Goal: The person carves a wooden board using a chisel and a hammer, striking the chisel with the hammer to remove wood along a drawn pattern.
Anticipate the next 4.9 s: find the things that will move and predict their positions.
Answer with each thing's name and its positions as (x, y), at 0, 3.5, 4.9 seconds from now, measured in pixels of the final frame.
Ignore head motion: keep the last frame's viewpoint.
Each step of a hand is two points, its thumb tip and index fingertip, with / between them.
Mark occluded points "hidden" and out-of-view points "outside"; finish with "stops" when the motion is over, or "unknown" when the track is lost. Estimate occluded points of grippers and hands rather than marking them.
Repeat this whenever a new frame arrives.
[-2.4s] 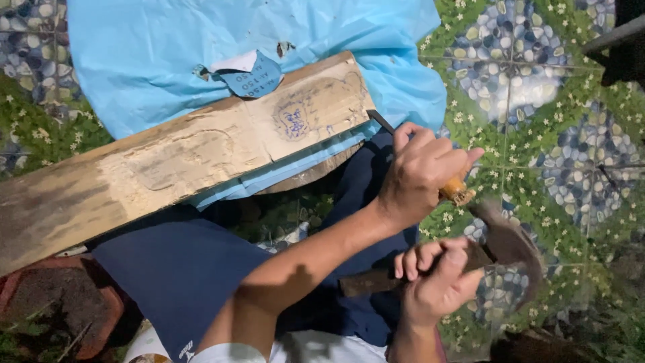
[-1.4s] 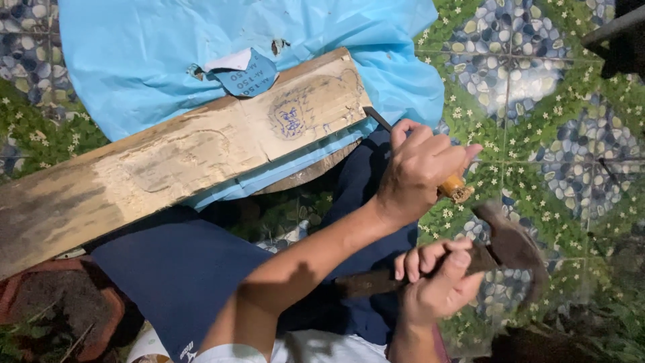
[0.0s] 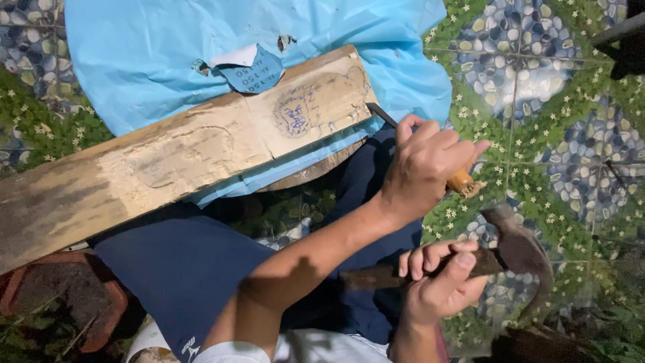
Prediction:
chisel with orange wooden handle: (425, 151) (276, 286) (382, 208)
claw hammer with dark handle: (471, 263) (313, 316) (434, 218)
left hand: (485, 145)/(451, 171) (303, 274)/(318, 296) (398, 203)/(382, 197)
right hand: (471, 258)/(455, 253) outside (407, 217)/(413, 219)

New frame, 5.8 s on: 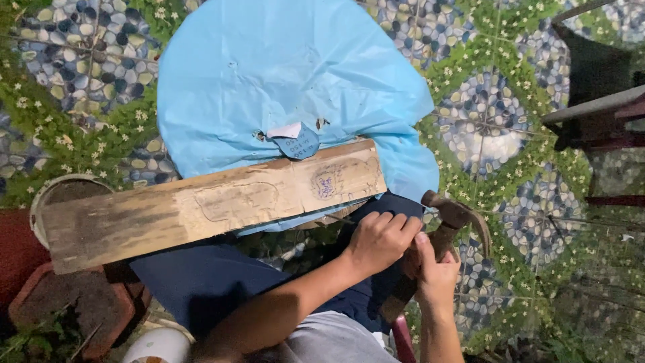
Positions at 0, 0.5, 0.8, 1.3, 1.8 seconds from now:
chisel with orange wooden handle: (398, 235) (394, 214) (406, 218) (414, 217) (414, 216)
claw hammer with dark handle: (434, 248) (450, 247) (464, 247) (472, 245) (471, 246)
left hand: (418, 221)/(405, 233) (430, 215)/(420, 231) (440, 217)/(429, 232) (448, 219)/(446, 227) (442, 222)/(445, 225)
right hand: (422, 236)/(425, 260) (443, 233)/(441, 264) (457, 236)/(453, 265) (465, 237)/(458, 258) (464, 236)/(452, 249)

